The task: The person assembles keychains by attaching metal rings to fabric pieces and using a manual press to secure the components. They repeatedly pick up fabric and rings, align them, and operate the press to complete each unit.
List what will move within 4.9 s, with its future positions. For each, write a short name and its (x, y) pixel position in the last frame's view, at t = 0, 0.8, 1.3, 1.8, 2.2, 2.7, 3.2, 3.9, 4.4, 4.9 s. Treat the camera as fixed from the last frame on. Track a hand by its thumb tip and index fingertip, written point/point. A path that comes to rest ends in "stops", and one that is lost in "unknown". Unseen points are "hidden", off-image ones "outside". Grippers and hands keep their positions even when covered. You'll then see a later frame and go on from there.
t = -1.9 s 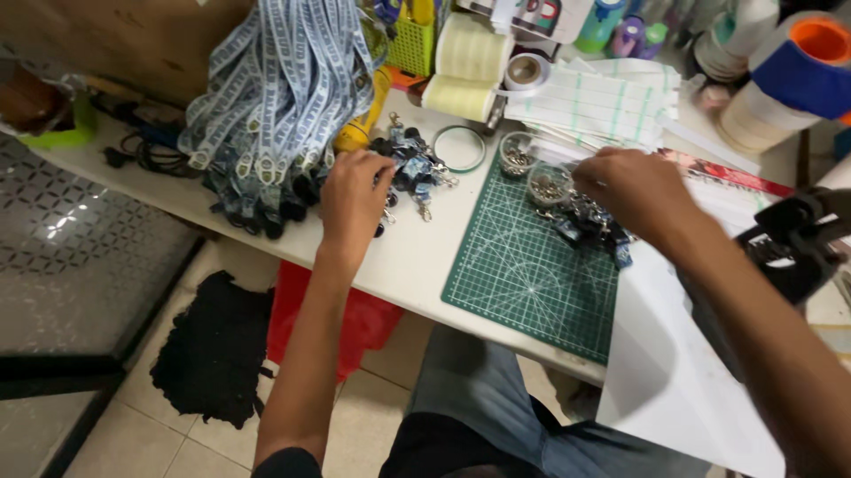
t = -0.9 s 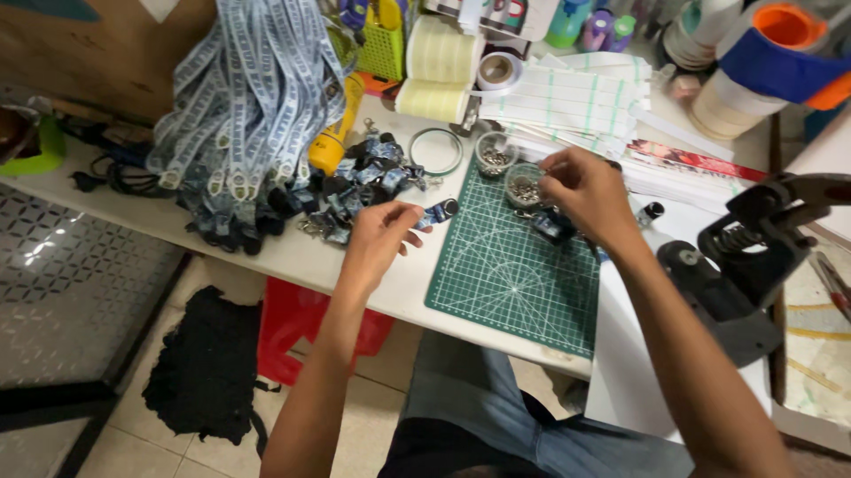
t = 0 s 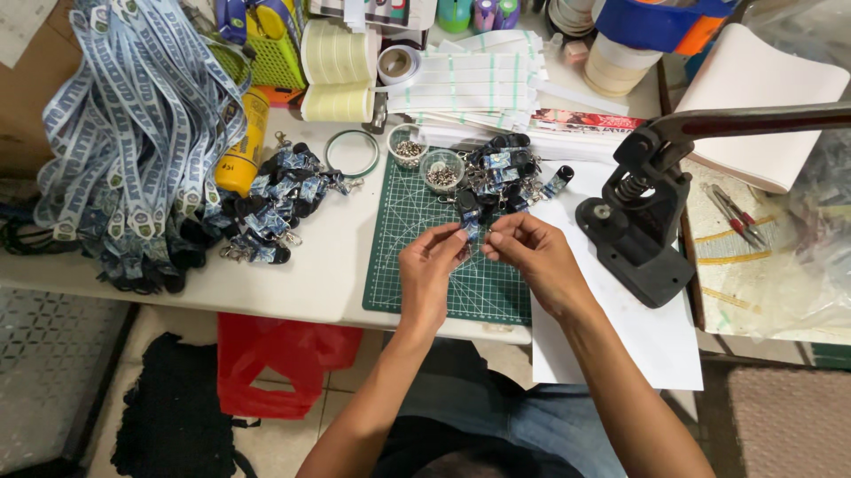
blue fabric keychain with black buckle and metal clasp: (471, 226) (482, 224) (485, 227) (454, 219) (399, 207) (418, 206) (419, 205) (462, 212) (470, 213) (493, 221)
left hand: (460, 235)/(462, 227) (473, 241)/(474, 231) (478, 246)/(477, 235) (451, 237)/(457, 230) (398, 220)/(405, 212) (411, 220)/(417, 214) (415, 220)/(415, 211) (453, 230)/(449, 218) (462, 234)/(457, 221) (490, 236)/(490, 226)
right hand: (497, 235)/(491, 230) (488, 239)/(489, 220) (488, 240)/(485, 242) (459, 227)/(460, 212) (424, 161)/(421, 154) (429, 142)/(434, 140) (443, 203)/(437, 199) (472, 223)/(468, 219) (476, 223)/(480, 216) (498, 229)/(494, 227)

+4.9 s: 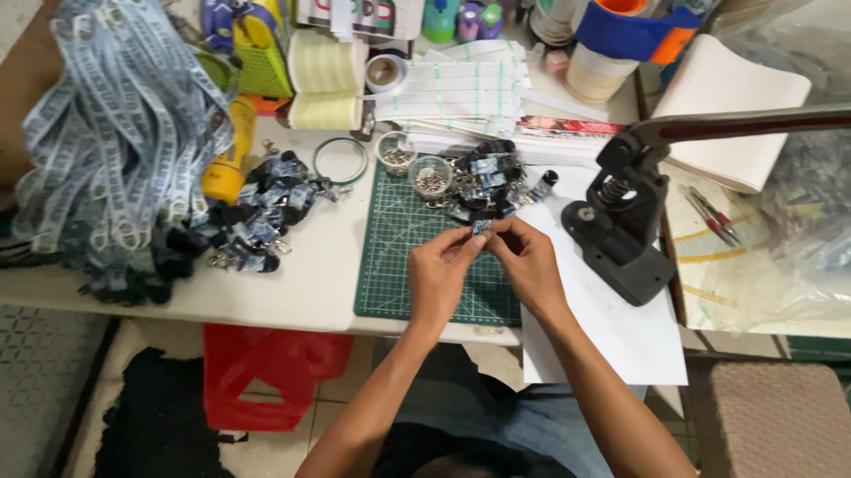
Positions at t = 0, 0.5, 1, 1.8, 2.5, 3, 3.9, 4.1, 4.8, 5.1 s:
blue fabric keychain with black buckle and metal clasp: (481, 226) (550, 192) (570, 198) (574, 215) (584, 233) (579, 231) (577, 227) (574, 223) (564, 213) (561, 207)
long metal lever of the black hand press: (758, 122) (758, 122) (758, 122) (758, 122) (812, 175) (751, 212) (714, 213) (706, 169) (694, 131) (694, 128)
left hand: (479, 240)/(478, 230) (552, 199)/(544, 204) (573, 205)/(564, 200) (583, 223)/(581, 210) (593, 233)/(586, 220) (588, 234)/(580, 208) outside/(806, 277) (642, 148)/(654, 131) (572, 221)/(570, 209) (560, 215)/(564, 191)
right hand: (486, 233)/(482, 232) (713, 182)/(714, 168) (601, 201)/(587, 186) (606, 208)/(603, 202) (812, 194)/outside (751, 220)/(760, 243) (782, 278)/(772, 274) (721, 184)/(746, 203) (710, 128)/(724, 120) (708, 131)/(721, 122)

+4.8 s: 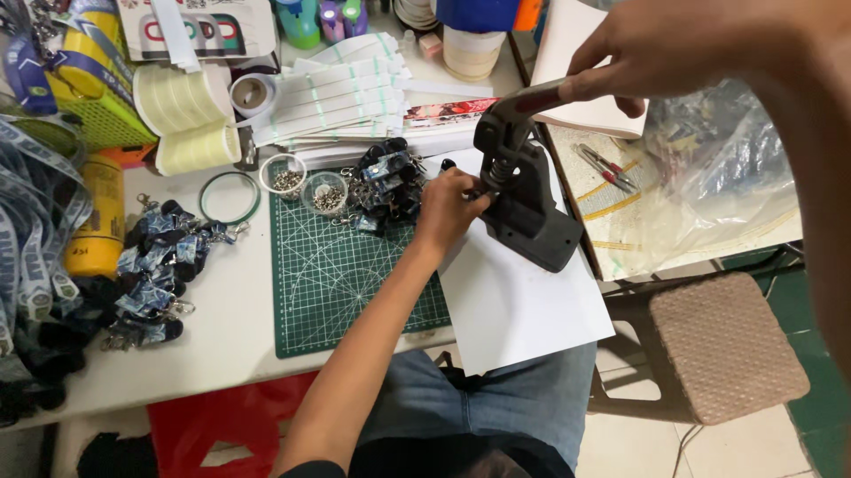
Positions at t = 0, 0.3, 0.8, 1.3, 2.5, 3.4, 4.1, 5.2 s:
blue fabric keychain with black buckle and metal clasp: (479, 194) (473, 189) (421, 214) (417, 248) hidden hidden hidden hidden
blue fabric keychain with black buckle and metal clasp: hidden hidden hidden hidden hidden (310, 245) (354, 247) (336, 241)
long metal lever of the black hand press: (572, 90) (573, 87) (595, 82) stops
left hand: (488, 200)/(484, 188) (474, 197)/(472, 173) (416, 208)/(418, 200) (410, 250)/(414, 245) (227, 251)/(207, 249) (290, 252)/(304, 245) (349, 250)/(356, 240) (340, 249)/(350, 247)

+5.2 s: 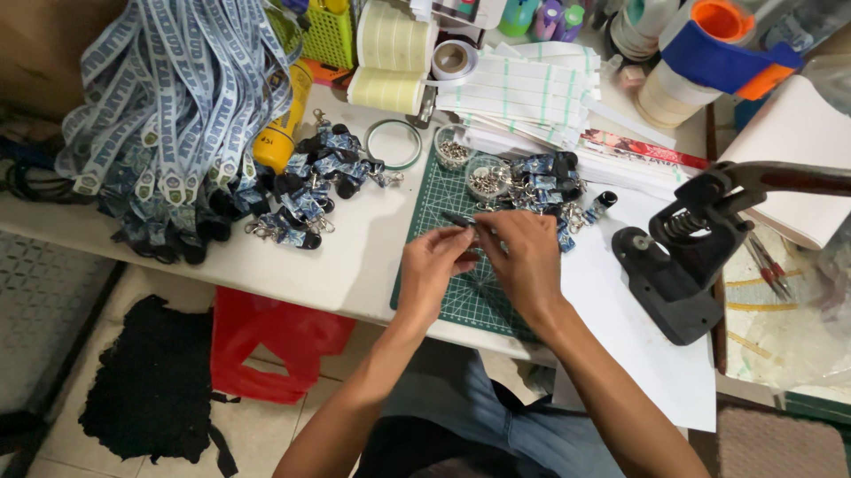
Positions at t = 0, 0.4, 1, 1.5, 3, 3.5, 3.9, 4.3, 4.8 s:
blue fabric keychain with black buckle and metal clasp: (465, 223) (415, 203) (419, 201) (448, 206) (579, 238) (614, 231) (616, 241) (618, 236) (618, 250)
left hand: (463, 232)/(469, 233) (407, 212)/(428, 206) (416, 217)/(420, 207) (442, 224)/(443, 216) (571, 248)/(573, 247) (618, 226)/(605, 222) (617, 236)/(618, 228) (620, 245)/(622, 235) (629, 259)/(628, 242)
right hand: (476, 234)/(476, 221) (459, 162)/(456, 154) (461, 150)/(459, 146) (481, 217)/(474, 211) (618, 278)/(617, 259) (666, 221)/(659, 214) (649, 233)/(648, 212) (650, 225)/(647, 222) outside

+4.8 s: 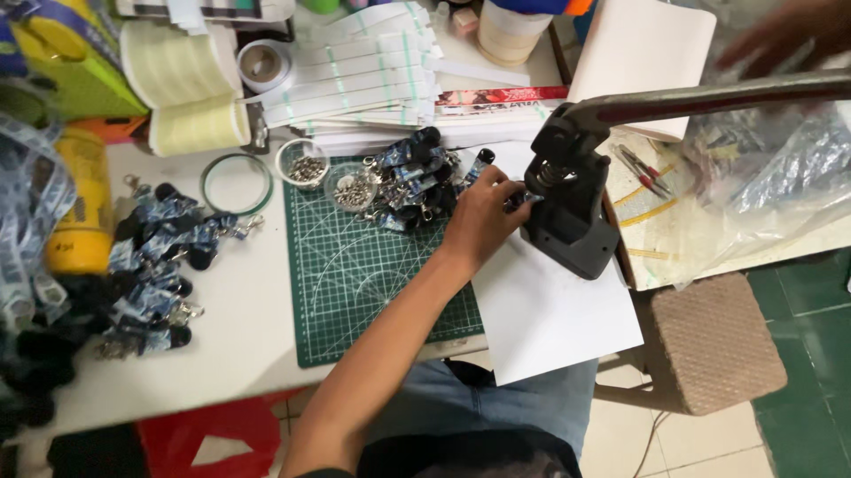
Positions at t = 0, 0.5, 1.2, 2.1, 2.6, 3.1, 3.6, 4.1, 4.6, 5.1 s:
blue fabric keychain with black buckle and metal clasp: (516, 199) (521, 201) (512, 210) (500, 195) (506, 188) (438, 149) hidden hidden hidden hidden
blue fabric keychain with black buckle and metal clasp: hidden hidden hidden hidden hidden hidden hidden hidden (226, 216) (386, 219)
long metal lever of the black hand press: (725, 96) (684, 155) (648, 186) (633, 82) (620, 79) (655, 65) stops
left hand: (528, 206)/(522, 189) (532, 207)/(526, 189) (838, 245)/(753, 229) (523, 204)/(514, 178) (509, 194)/(502, 184) (438, 168)/(425, 149) (279, 223)/(272, 205) (236, 232)/(230, 213) (194, 194)/(193, 183) (370, 215)/(354, 182)
right hand: (710, 49)/(706, 62) (694, 173)/(708, 200) (704, 253)/(702, 246) (645, 93)/(674, 91) (644, 86)/(673, 80) (634, 40)/outside (396, 177)/(391, 169) (365, 175)/(364, 173) (372, 175)/(369, 169) (420, 220)/(409, 214)

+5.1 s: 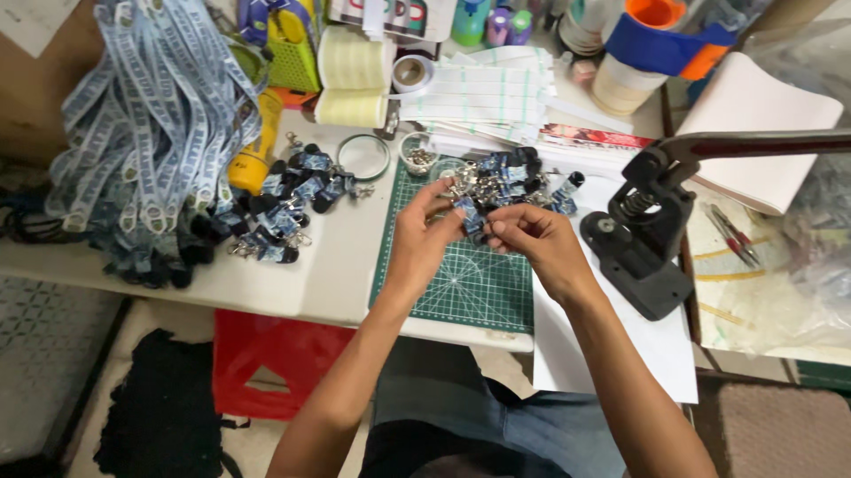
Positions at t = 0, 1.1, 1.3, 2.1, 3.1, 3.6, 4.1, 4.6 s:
blue fabric keychain with black buckle and metal clasp: (471, 216) (485, 239) (474, 237) (409, 209) (436, 226) (502, 229) (511, 231) (509, 238)
left hand: (459, 208)/(453, 179) (479, 244)/(476, 221) (468, 244)/(463, 223) (404, 220)/(406, 216) (427, 225)/(432, 219) (493, 238)/(493, 229) (504, 243)/(503, 233) (502, 244)/(502, 236)
right hand: (500, 225)/(491, 218) (488, 245)/(485, 247) (481, 243)/(480, 242) (431, 155)/(427, 150) (480, 216)/(471, 209) (513, 243)/(510, 235) (519, 242)/(518, 235) (517, 244)/(516, 239)

